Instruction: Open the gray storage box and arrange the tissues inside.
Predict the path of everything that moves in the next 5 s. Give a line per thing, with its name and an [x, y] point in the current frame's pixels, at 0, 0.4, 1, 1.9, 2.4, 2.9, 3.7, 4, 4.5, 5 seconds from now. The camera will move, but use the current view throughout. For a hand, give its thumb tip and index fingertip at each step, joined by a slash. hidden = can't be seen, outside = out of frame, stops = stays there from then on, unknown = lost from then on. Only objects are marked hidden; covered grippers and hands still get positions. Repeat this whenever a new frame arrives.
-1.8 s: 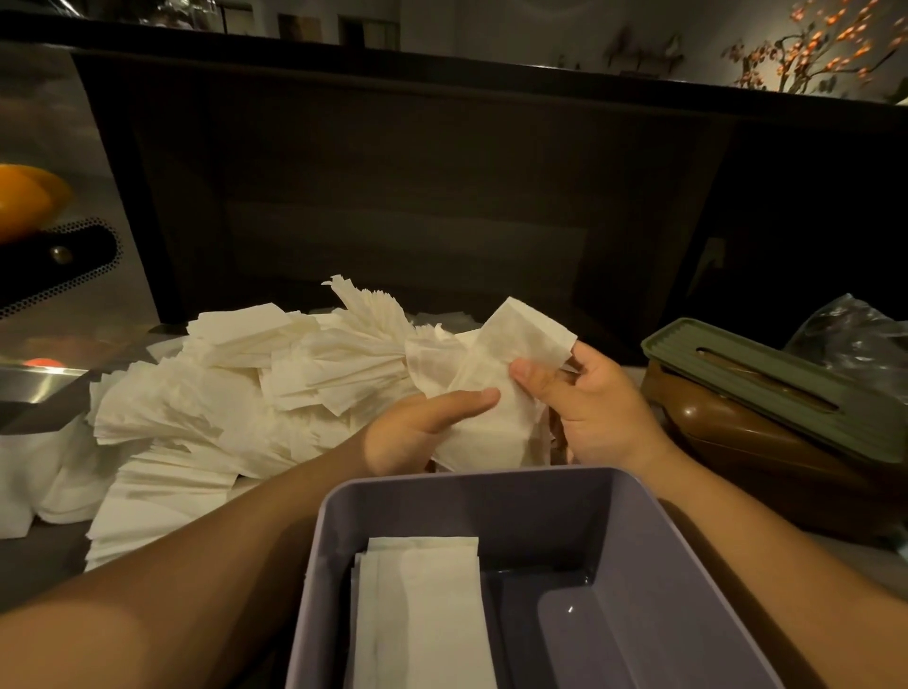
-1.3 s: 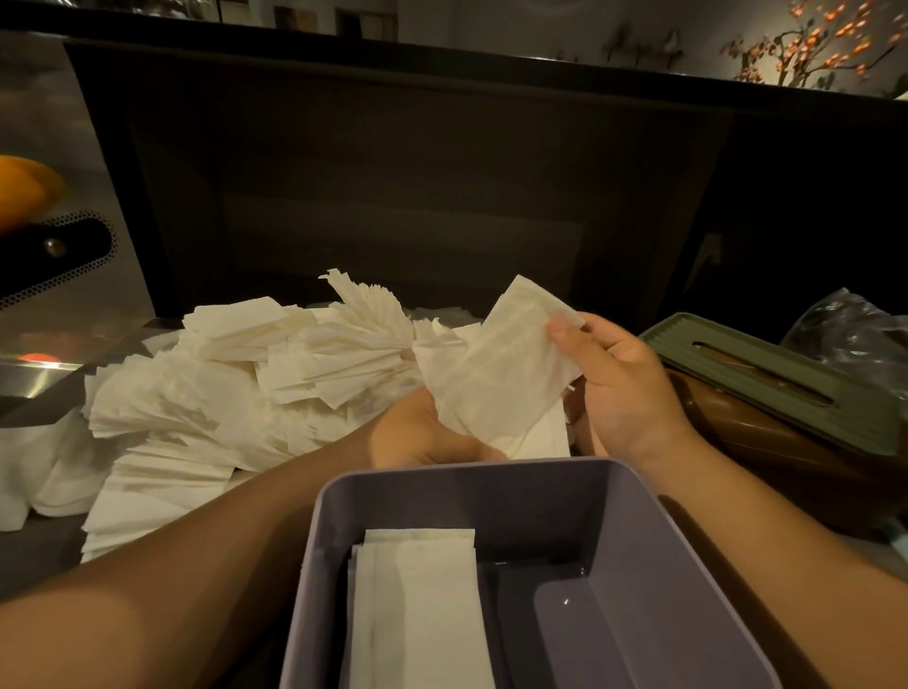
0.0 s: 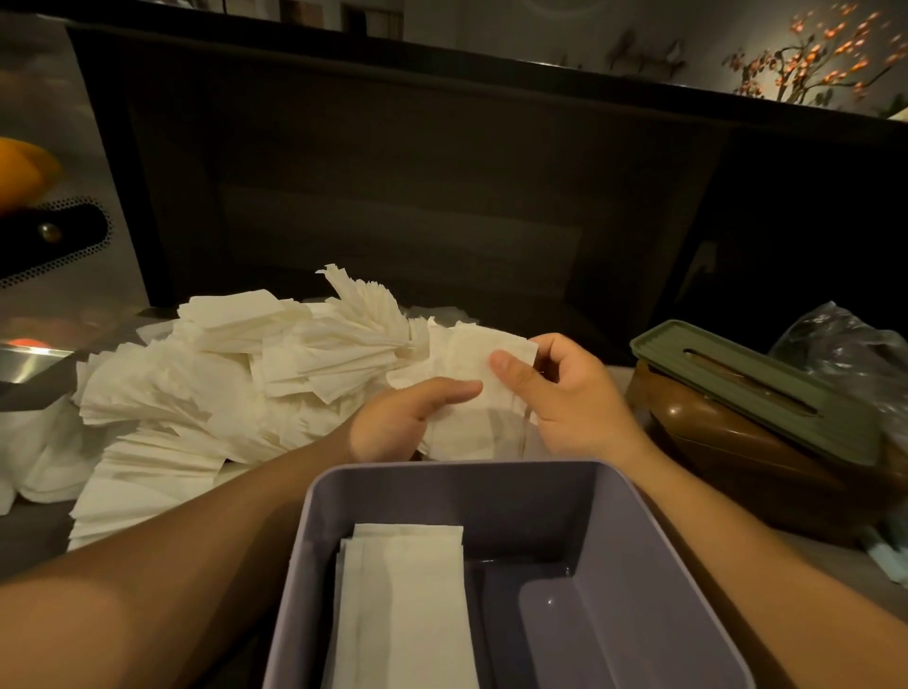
stack of white tissues: [475, 395] [454, 383] [464, 375] [452, 390] [426, 380] [419, 377] [405, 369] [431, 386] [445, 379] [452, 370]
small wad of white tissues: hidden hidden hidden hidden [475, 351] [474, 354] [531, 265] [483, 335] [467, 363] hidden
left hand: [447, 375]/[465, 367] [434, 356]/[424, 357] [441, 347]/[465, 366] [472, 381]/[489, 387] [436, 355]/[474, 347] [439, 356]/[477, 349] [422, 340]/[450, 327] [431, 309]/[473, 328] [476, 340]/[502, 348] [494, 413]/[505, 362]
right hand: [494, 340]/[504, 353] [508, 358]/[493, 368] [520, 336]/[509, 332] [507, 327]/[471, 325] [457, 399]/[463, 332] [491, 392]/[491, 349] [536, 277]/[534, 275] [512, 334]/[486, 311] [472, 370]/[485, 336] [478, 351]/[475, 338]

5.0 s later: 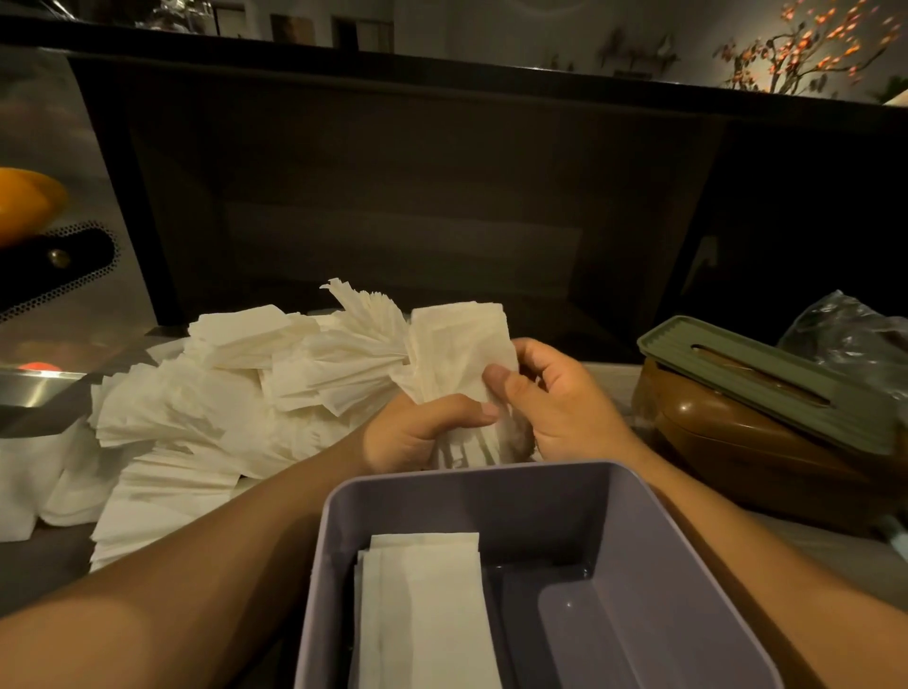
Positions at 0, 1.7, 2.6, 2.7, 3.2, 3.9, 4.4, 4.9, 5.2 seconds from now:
stack of white tissues: [461, 376] [523, 396] [510, 407] stops
left hand: [505, 418]/[513, 365] [517, 445]/[492, 350] [513, 430]/[492, 358] [519, 434]/[490, 356] [508, 447]/[495, 363] [528, 450]/[513, 367] [506, 454]/[506, 377] [507, 442]/[493, 363] [508, 443]/[500, 372]
right hand: [486, 357]/[482, 344] [538, 404]/[549, 363] [534, 426]/[543, 347] [534, 424]/[543, 375] [526, 429]/[546, 335] [530, 413]/[538, 328] [523, 419]/[529, 344] [513, 437]/[524, 357] [514, 436]/[510, 381]

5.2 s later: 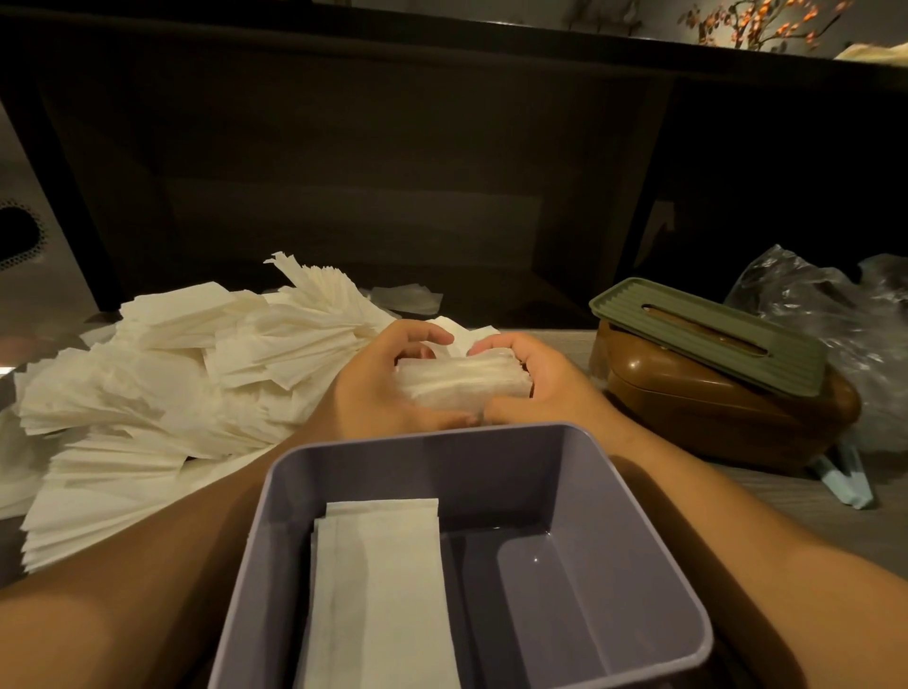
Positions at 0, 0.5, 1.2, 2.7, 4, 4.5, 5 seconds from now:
stack of white tissues: [463, 381] [460, 385] [445, 349] [450, 370] [434, 365] [430, 368] [435, 373]
left hand: [464, 409]/[452, 339] [467, 413]/[448, 343] [448, 320]/[483, 361] [476, 404]/[477, 413] [436, 351]/[452, 359] [423, 319]/[461, 345] [437, 311]/[494, 348]
right hand: [471, 403]/[465, 349] [473, 409]/[479, 336] [453, 385]/[456, 324] [480, 327]/[473, 315] [555, 285]/[532, 265] [517, 310]/[501, 292] [449, 356]/[451, 342]

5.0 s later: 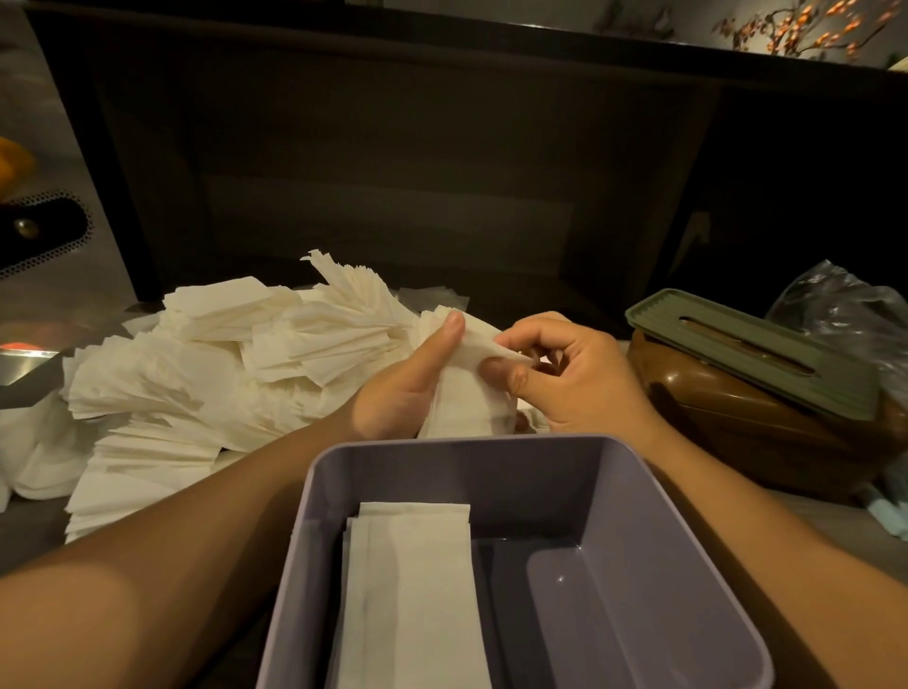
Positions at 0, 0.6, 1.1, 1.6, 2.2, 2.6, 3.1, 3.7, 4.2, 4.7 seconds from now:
stack of white tissues: [468, 376] [481, 374] [508, 368] [500, 387] [503, 393] [498, 389] [501, 382] [453, 312] [452, 381] [417, 529]
left hand: [473, 315]/[530, 354] [479, 411]/[482, 390] [504, 397]/[479, 323] [495, 411]/[484, 335] [488, 370]/[494, 348] [503, 421]/[493, 354] [490, 393]/[484, 339] [480, 288]/[476, 300] [451, 392]/[444, 351] [414, 459]/[429, 439]
right hand: [483, 360]/[485, 346] [484, 385]/[486, 312] [534, 365]/[534, 317] [515, 400]/[519, 329] [513, 424]/[516, 341] [511, 413]/[517, 342] [526, 389]/[538, 324] [466, 270]/[467, 188] [458, 368]/[456, 358] [421, 561]/[443, 546]

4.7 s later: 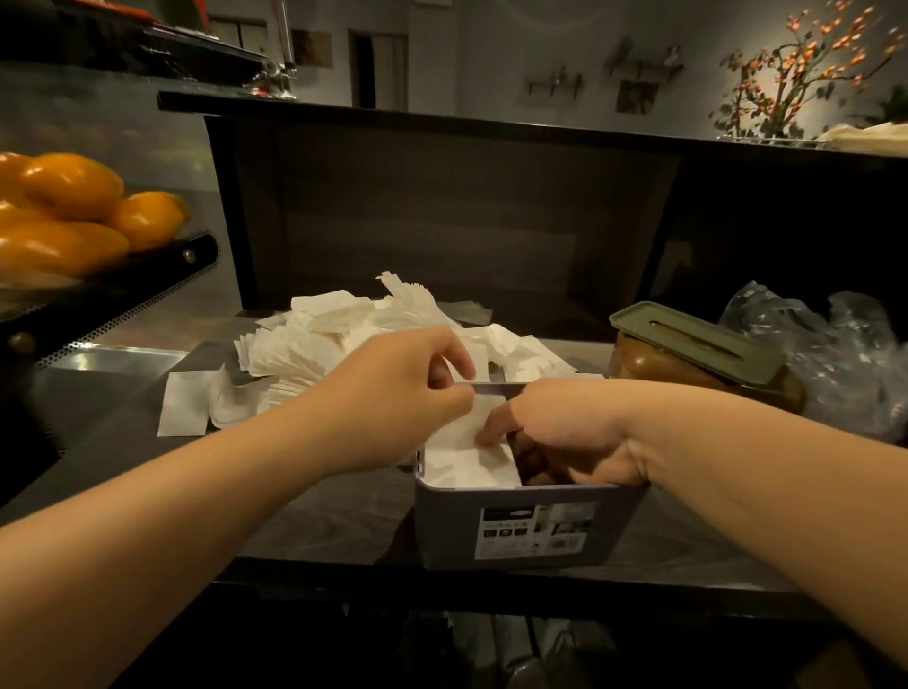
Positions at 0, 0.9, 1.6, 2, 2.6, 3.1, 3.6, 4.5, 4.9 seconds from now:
stack of white tissues: [468, 443] [474, 472] [466, 472] stops
loose bunch of white tissues: hidden hidden [494, 346] [494, 346] [494, 351] [512, 331] [525, 317] [489, 346] [484, 349]
left hand: [476, 382]/[484, 371] [493, 455]/[485, 469] [480, 331]/[482, 337] [472, 325]/[478, 328] [475, 328]/[481, 334] [473, 322]/[479, 330] [509, 360]/[495, 353] [455, 320]/[478, 324] [454, 314]/[471, 334]
right hand: [476, 447]/[485, 450] [486, 418]/[470, 429] [488, 387]/[473, 352] unknown

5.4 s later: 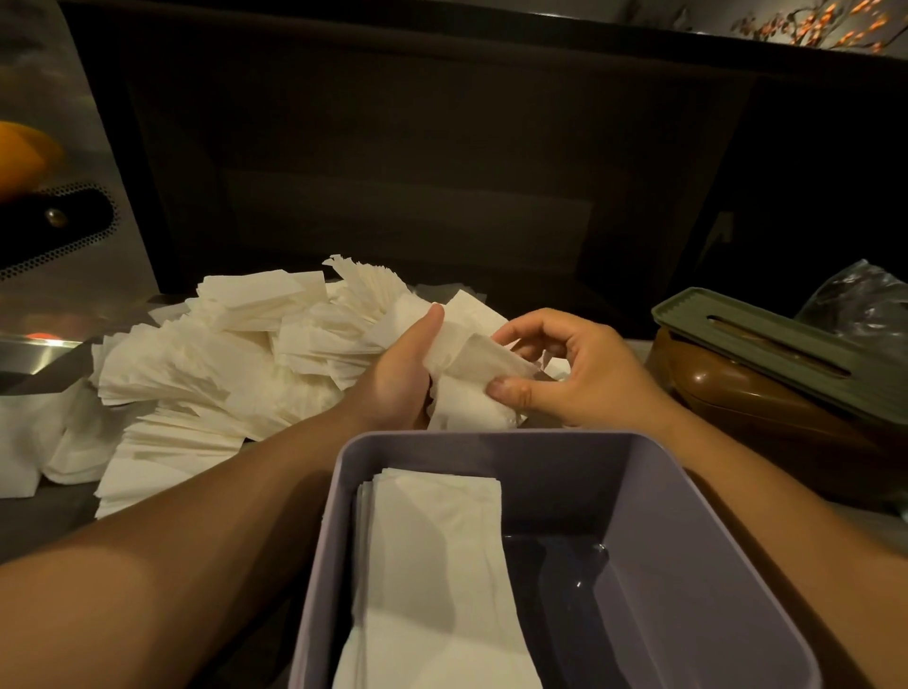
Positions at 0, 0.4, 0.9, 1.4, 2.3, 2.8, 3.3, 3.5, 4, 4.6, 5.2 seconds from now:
loose bunch of white tissues: [471, 367] [484, 353] [489, 369] [481, 358] [498, 362] [501, 368] [500, 358] [497, 359] [450, 331] [441, 335] [456, 340]
loose white tissue: hidden hidden hidden hidden hidden hidden hidden hidden [534, 358] [530, 364] [550, 319]
left hand: [442, 308]/[469, 342] [455, 318]/[457, 340] [435, 292]/[500, 339] [436, 293]/[492, 330] [480, 340]/[485, 349] [488, 319]/[512, 337] [501, 340]/[486, 348] [499, 349]/[490, 362] [451, 322]/[444, 298] [435, 319]/[429, 307] [448, 327]/[449, 327]
right hand: [484, 382]/[493, 342] [569, 285]/[565, 271] [508, 400]/[498, 329] [512, 338]/[530, 277] [525, 341]/[525, 317] [523, 329]/[517, 333] [546, 308]/[527, 299] [521, 343]/[515, 344] [513, 361]/[557, 345] [533, 388]/[535, 358] [569, 295]/[585, 280]

